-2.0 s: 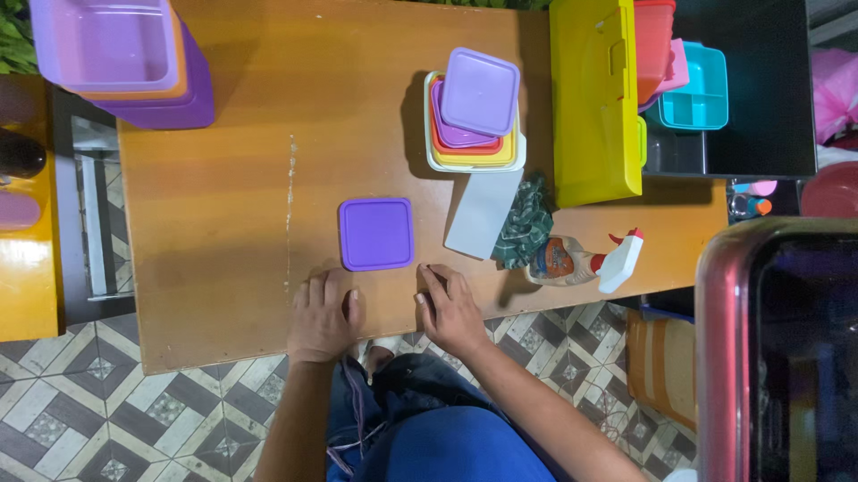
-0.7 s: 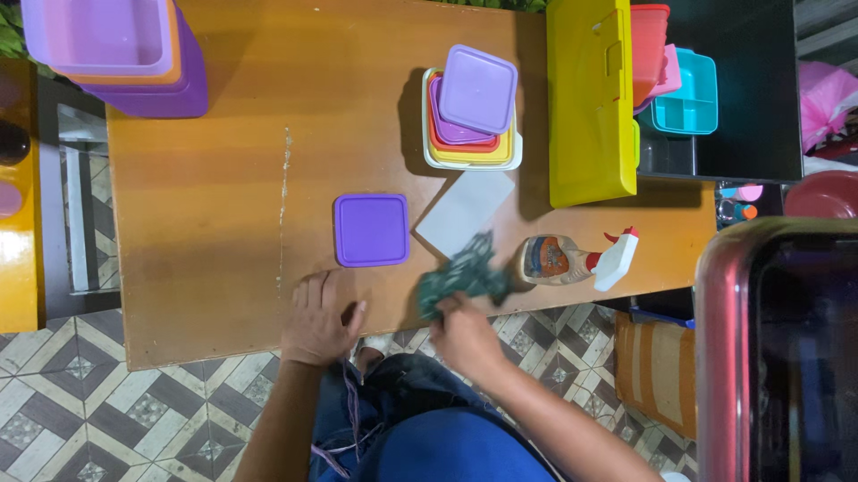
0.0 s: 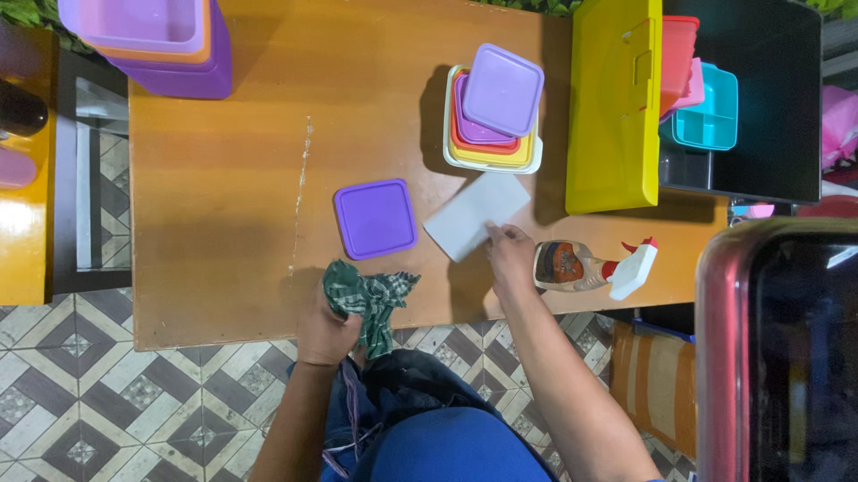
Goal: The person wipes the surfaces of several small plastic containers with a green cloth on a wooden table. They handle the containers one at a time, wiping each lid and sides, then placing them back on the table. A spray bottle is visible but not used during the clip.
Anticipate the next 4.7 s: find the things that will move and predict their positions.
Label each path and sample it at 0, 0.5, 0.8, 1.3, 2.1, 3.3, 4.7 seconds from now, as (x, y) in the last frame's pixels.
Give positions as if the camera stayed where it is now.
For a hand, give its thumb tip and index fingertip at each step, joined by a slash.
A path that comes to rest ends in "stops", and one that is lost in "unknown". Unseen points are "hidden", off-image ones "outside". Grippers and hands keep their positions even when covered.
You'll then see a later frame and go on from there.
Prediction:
green checked cloth: (367, 300) (372, 299) (373, 300) (376, 292) (391, 287) (314, 290) (447, 314)
white rectangular sheet: (476, 214) (552, 198) (566, 165) (537, 159) stops
spray bottle with red and white trigger: (587, 268) (587, 268) (587, 268) (587, 268) (587, 268) (459, 319) (577, 260)
left hand: (356, 304)/(345, 278) (363, 305)/(348, 280) (364, 305)/(345, 277) (371, 298)/(350, 261) (386, 290)/(359, 249) (306, 292)/(275, 262) (429, 317)/(425, 289)
right hand: (492, 224)/(491, 227) (555, 214)/(591, 195) (562, 187)/(593, 158) (508, 224)/(532, 194) (529, 313)/(541, 308) (439, 307)/(431, 292) (467, 353)/(485, 304)

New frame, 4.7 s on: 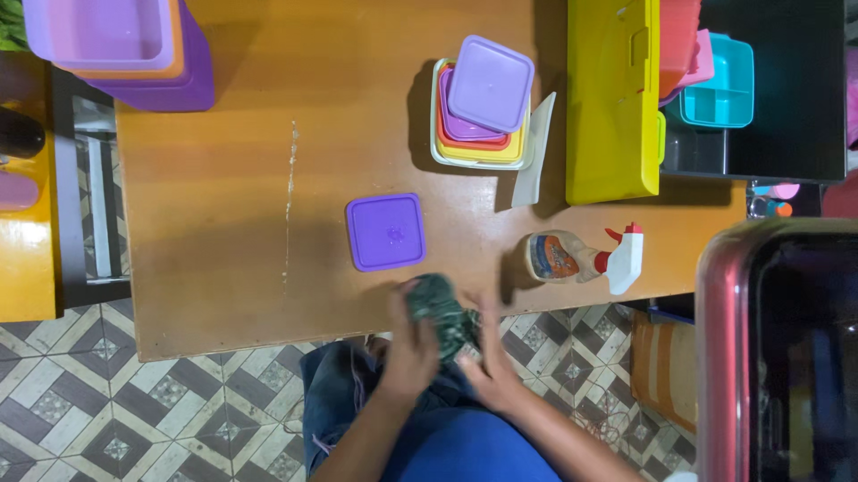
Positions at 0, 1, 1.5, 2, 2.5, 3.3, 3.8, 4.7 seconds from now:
green checked cloth: (440, 316) (405, 209) (369, 217) (412, 242) (395, 237) (365, 214) (372, 237) (425, 232)
left hand: (423, 318)/(418, 288) (380, 273)/(348, 194) (364, 254)/(353, 193) (384, 276)/(349, 193) (382, 274)/(350, 191) (380, 270)/(345, 195) (378, 275)/(345, 195) (384, 278)/(349, 196)
right hand: (465, 353)/(483, 302) (400, 239)/(420, 202) (371, 245)/(371, 211) (426, 265)/(421, 239) (390, 258)/(405, 246) (372, 239)/(365, 205) (381, 257)/(366, 228) (430, 249)/(434, 221)

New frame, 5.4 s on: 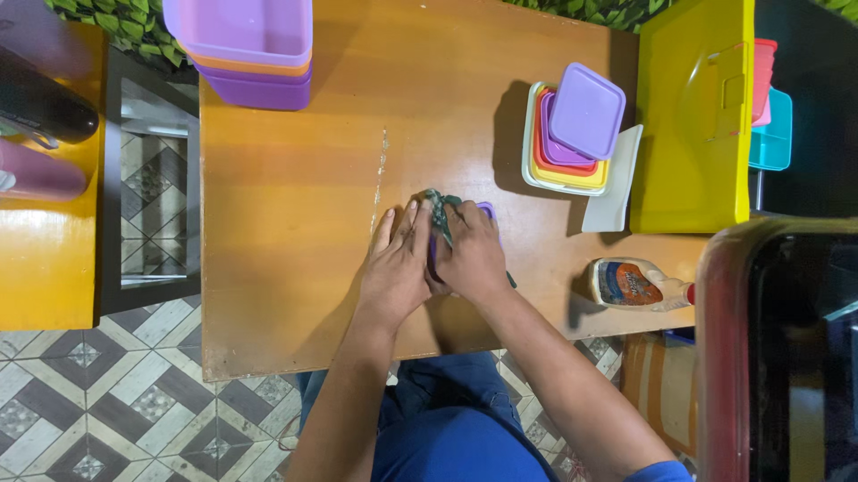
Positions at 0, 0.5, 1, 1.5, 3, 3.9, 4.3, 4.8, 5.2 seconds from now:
green checked cloth: (441, 216) (445, 245) (459, 257) (463, 276) (512, 309) (507, 284) (484, 230) (460, 206) (443, 208)
left hand: (451, 287)/(425, 207) (421, 263)/(430, 202) (435, 234)/(440, 213) (428, 232)/(442, 223) (463, 287)/(428, 205) (464, 292)/(430, 206) (462, 295)/(431, 211) (461, 296)/(429, 209) (451, 288)/(408, 228)
right hand: (441, 236)/(445, 206) (439, 279)/(434, 264) (444, 283)/(436, 254) (457, 305)/(448, 274) (505, 288)/(501, 288) (508, 267)/(524, 245) (487, 222)/(494, 198) (461, 225)/(459, 197) (445, 229)/(440, 199)

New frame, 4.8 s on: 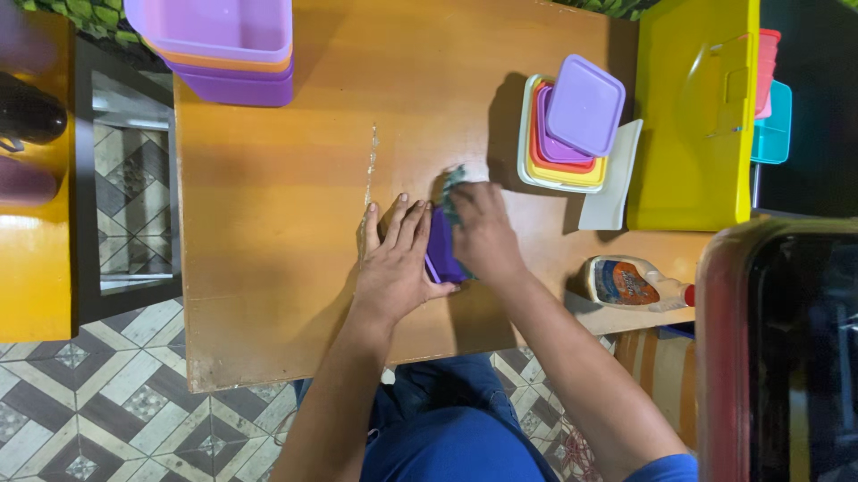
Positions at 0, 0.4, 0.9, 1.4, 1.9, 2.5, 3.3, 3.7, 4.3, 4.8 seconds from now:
green checked cloth: (454, 204) (437, 205) (412, 230) (423, 269) (442, 283) (478, 221) (485, 250) (497, 304) (514, 297) (513, 294)
left hand: (456, 296)/(423, 207) (446, 288)/(401, 226) (416, 276)/(401, 228) (433, 212)/(433, 191) (426, 214)/(430, 198) (462, 287)/(416, 215) (454, 284)/(418, 214) (461, 284)/(416, 215) (423, 248)/(428, 265) (446, 274)/(404, 224)
right hand: (456, 223)/(454, 194) (439, 227)/(434, 197) (418, 258)/(412, 223) (423, 272)/(419, 251) (452, 307)/(444, 281) (474, 238)/(485, 208) (487, 255)/(490, 223) (495, 289)/(500, 274) (526, 281)/(519, 278) (526, 278)/(520, 275)

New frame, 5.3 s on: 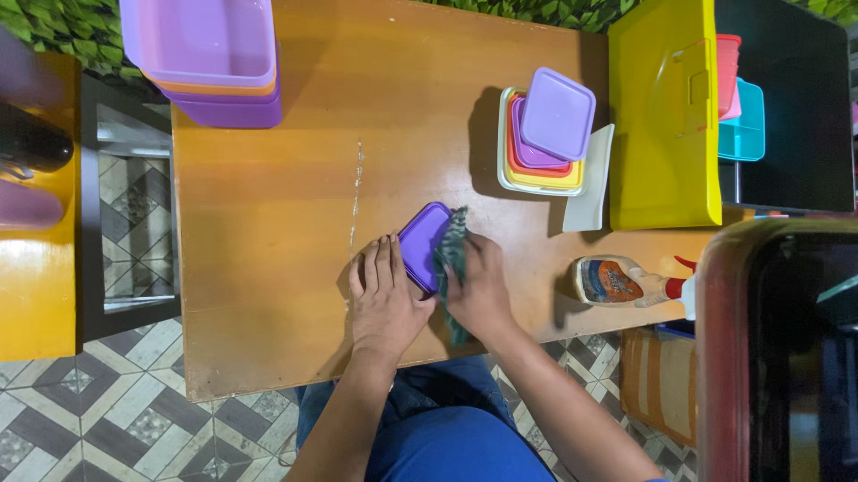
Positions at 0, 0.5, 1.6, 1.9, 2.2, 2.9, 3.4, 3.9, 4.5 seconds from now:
green checked cloth: (453, 264) (424, 277) (422, 237) (394, 240) (404, 259) (438, 295) (458, 274) (437, 237) (468, 283)
left hand: (439, 291)/(391, 234) (415, 290)/(385, 237) (426, 289)/(381, 239) (412, 294)/(383, 243) (404, 290)/(381, 240) (410, 293)/(390, 234) (440, 284)/(400, 230) stops
right hand: (450, 270)/(463, 240) (437, 290)/(427, 268) (430, 233)/(424, 213) (409, 251)/(400, 230) (418, 278)/(409, 256) (458, 308)/(444, 283) (468, 273)/(459, 241) (450, 237)/(438, 204) (480, 277)/(481, 248)

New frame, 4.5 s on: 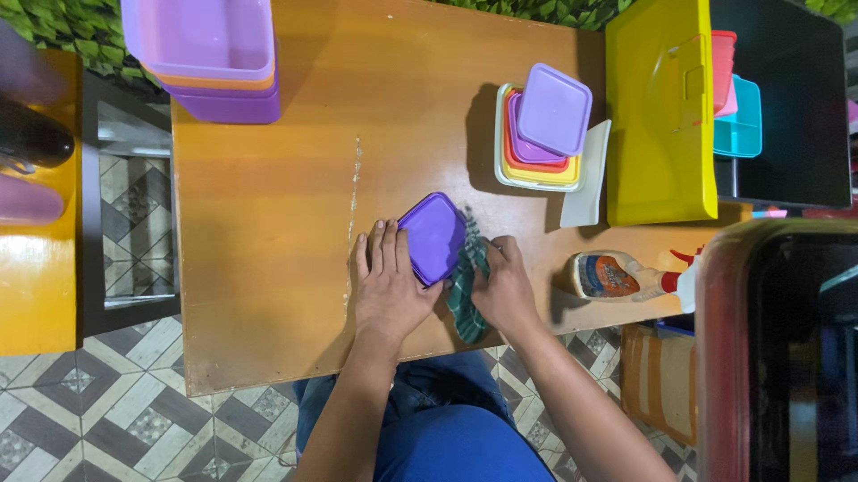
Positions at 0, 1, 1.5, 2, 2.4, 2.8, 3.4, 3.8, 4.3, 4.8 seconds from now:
purple square lid: (430, 238) (421, 233) (424, 233) (431, 244) (423, 233) (426, 230) (418, 227) (424, 227) (418, 211) (415, 217)
green checked cloth: (466, 278) (453, 234) (438, 305) (458, 286) (456, 263) (425, 293) (413, 241) (420, 273) (448, 234) (397, 196)
left hand: (441, 281)/(396, 228) (419, 274)/(385, 222) (419, 274)/(385, 221) (429, 287)/(398, 217) (421, 284)/(379, 215) (393, 281)/(380, 212) (407, 280)/(370, 212) (403, 281)/(375, 211) (423, 269)/(381, 210) (417, 260)/(382, 214)
right hand: (478, 272)/(479, 243) (462, 233)/(467, 205) (444, 292)/(446, 280) (469, 273)/(479, 258) (462, 257)/(469, 241) (437, 295)/(427, 267) (421, 235)/(411, 212) (436, 283)/(424, 260) (456, 236)/(455, 212) (411, 218)/(398, 186)

